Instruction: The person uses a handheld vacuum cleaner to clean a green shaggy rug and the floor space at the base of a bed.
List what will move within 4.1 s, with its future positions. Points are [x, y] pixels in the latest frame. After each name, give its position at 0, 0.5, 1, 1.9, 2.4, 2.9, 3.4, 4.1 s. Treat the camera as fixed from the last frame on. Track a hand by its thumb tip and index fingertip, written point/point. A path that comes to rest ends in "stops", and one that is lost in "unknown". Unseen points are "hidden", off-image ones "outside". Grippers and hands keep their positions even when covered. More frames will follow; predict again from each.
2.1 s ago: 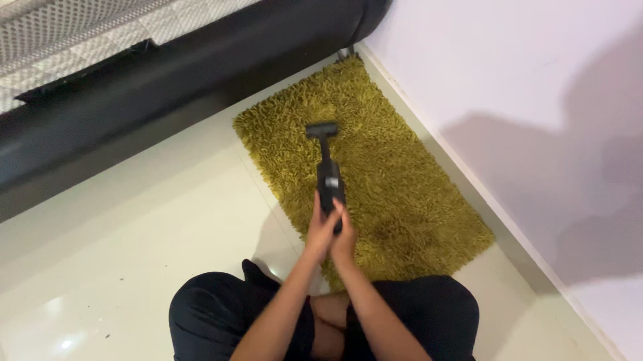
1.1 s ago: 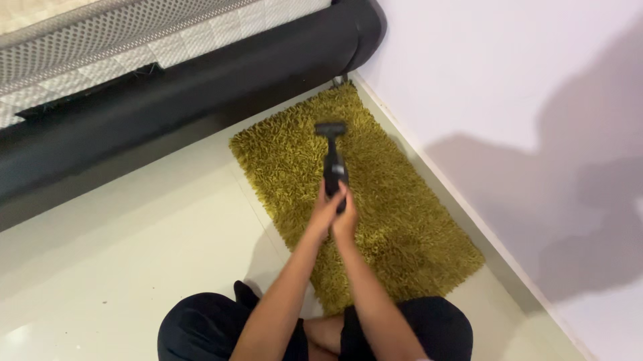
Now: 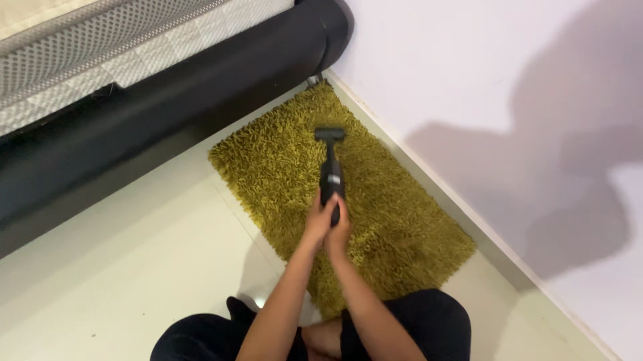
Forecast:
black handheld vacuum cleaner: [332, 175] [338, 200] [333, 163] [322, 162] [310, 246] [286, 144] [299, 228] [273, 160]
left hand: [336, 195]/[320, 185] [343, 226]/[324, 213] [335, 178]/[321, 172] [327, 179]/[310, 176] [323, 282]/[299, 268] [299, 166]/[278, 163] [309, 257]/[288, 247] [287, 179]/[269, 180]
right hand: [327, 210]/[335, 195] [339, 239]/[343, 226] [328, 194]/[335, 180] [321, 192]/[328, 180] [319, 293]/[324, 273] [296, 180]/[300, 167] [305, 274]/[312, 255] [285, 197]/[290, 179]

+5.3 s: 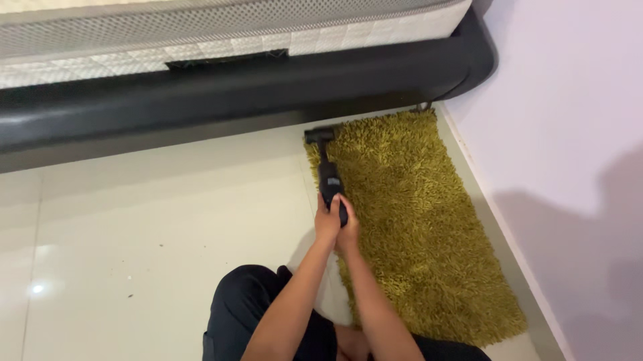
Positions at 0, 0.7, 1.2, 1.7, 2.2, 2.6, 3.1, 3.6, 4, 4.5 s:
black handheld vacuum cleaner: [330, 178] [330, 218] [318, 168] [326, 243] [295, 141] [307, 157] [289, 160] [304, 154] [283, 155] [299, 143]
left hand: [336, 196]/[319, 192] [339, 245]/[319, 236] [325, 184]/[310, 182] [338, 267]/[315, 258] [288, 168]/[268, 153] [236, 190]/[207, 175] [233, 182]/[203, 169] [195, 85]/[191, 97] [187, 127]/[174, 128] [171, 147]/[131, 143]
right hand: [331, 211]/[339, 195] [335, 261]/[344, 243] [320, 201]/[327, 185] [337, 289]/[343, 269] [295, 173]/[303, 152] [311, 195]/[317, 173] [308, 186]/[310, 163] [304, 180]/[311, 159] [278, 181]/[288, 159] [309, 172]/[324, 152]

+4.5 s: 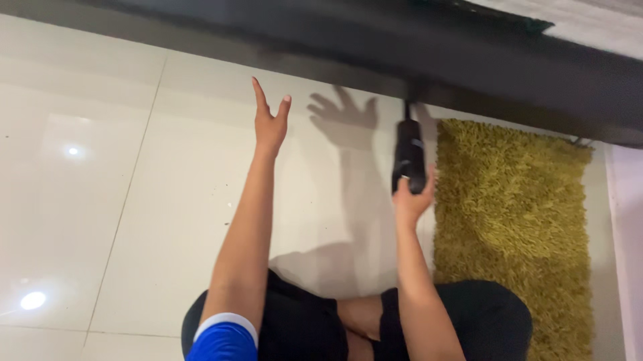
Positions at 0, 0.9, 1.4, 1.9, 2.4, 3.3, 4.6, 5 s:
black handheld vacuum cleaner: [409, 143] [335, 145] [319, 124] [237, 89] [396, 181] [395, 147] [297, 143] [400, 162]
left hand: [288, 96]/[251, 75] [287, 82]/[264, 57] [267, 115]/[245, 101] [279, 122]/[272, 128] [415, 231]/[407, 226] [396, 171]/[396, 183] [298, 171]/[300, 187] [396, 193]/[388, 208]
right hand: [405, 177]/[429, 164] [360, 191]/[368, 162] [342, 166]/[345, 139] [258, 123]/[268, 97] [398, 226]/[415, 208] [471, 136]/[482, 123] [443, 85]/[488, 60] [440, 80]/[485, 52]

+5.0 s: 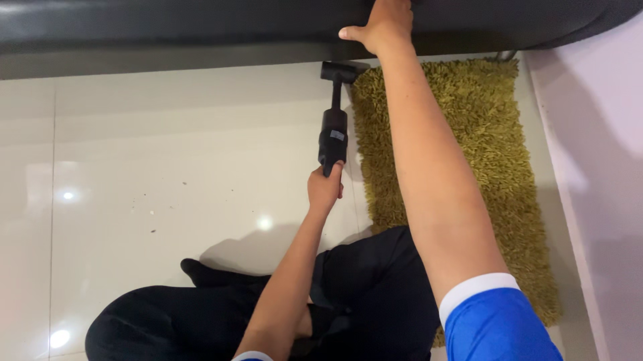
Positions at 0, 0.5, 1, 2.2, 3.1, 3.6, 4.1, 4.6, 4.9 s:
black handheld vacuum cleaner: [335, 130] [216, 140] [322, 136] [259, 136] [271, 133] [253, 117] [282, 116] [124, 128] [192, 102]
left hand: [339, 163]/[337, 180] [224, 165]/[231, 181] [324, 164]/[326, 183] [274, 162]/[287, 176] [284, 163]/[293, 177] [250, 133]/[259, 154] [271, 132]/[276, 151] [154, 136]/[185, 144] [196, 123]/[216, 141]
right hand: [346, 33]/outside [350, 83]/[368, 55] [333, 129]/[343, 116] [281, 158]/[272, 157] [294, 163]/[283, 166] [258, 144]/[266, 128] [298, 155]/[302, 138] [176, 133]/[176, 125] [214, 129]/[212, 123]

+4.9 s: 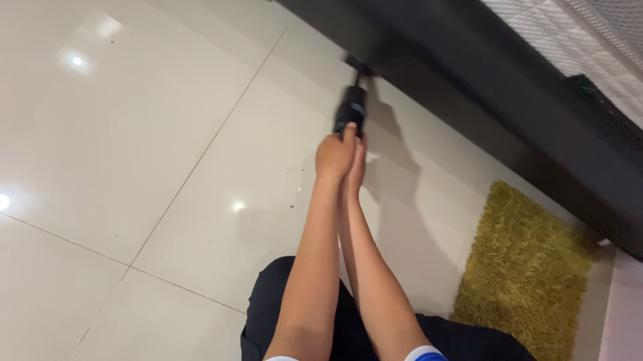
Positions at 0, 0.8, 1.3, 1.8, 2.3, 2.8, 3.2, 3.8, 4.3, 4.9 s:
black handheld vacuum cleaner: [353, 103] [339, 94] [291, 87] [355, 108] [355, 112] [322, 133] [397, 157] [372, 165] [426, 167] [427, 173]
left hand: [350, 123]/[345, 143] [335, 116]/[334, 135] [314, 115]/[318, 131] [345, 128]/[344, 148] [347, 136]/[341, 154] [327, 158]/[336, 166] [383, 176]/[380, 192] [374, 186]/[374, 197] [399, 178]/[387, 188] [402, 183]/[392, 199]
right hand: [357, 136]/[350, 126] [344, 127]/[340, 117] [326, 124]/[323, 112] [355, 141]/[355, 128] [356, 150]/[358, 140] [342, 164]/[342, 148] [391, 189]/[396, 180] [382, 195]/[378, 182] [414, 193]/[418, 188] [417, 200]/[417, 195]

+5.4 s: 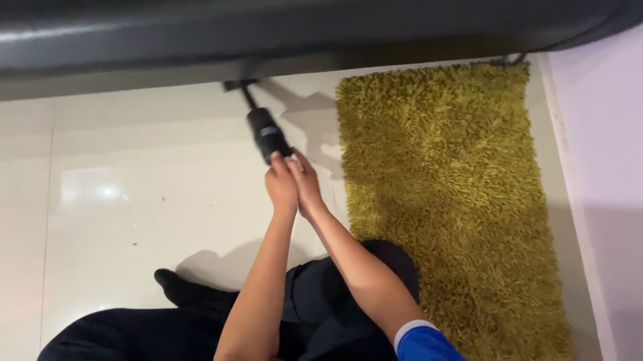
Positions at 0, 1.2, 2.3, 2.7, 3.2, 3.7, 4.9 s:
black handheld vacuum cleaner: [264, 128] [267, 136] [182, 129] [188, 146] [151, 148] [184, 144] [184, 124]
left hand: [277, 154]/[294, 167] [273, 157]/[284, 171] [196, 141]/[220, 154] [207, 159]/[231, 167] [177, 157]/[203, 161] [207, 155]/[228, 164] [205, 139]/[226, 151]
right hand: [291, 159]/[293, 147] [280, 162]/[271, 156] [203, 141]/[202, 148] [215, 156]/[216, 169] [183, 151]/[192, 167] [211, 153]/[214, 156] [210, 138]/[212, 144]

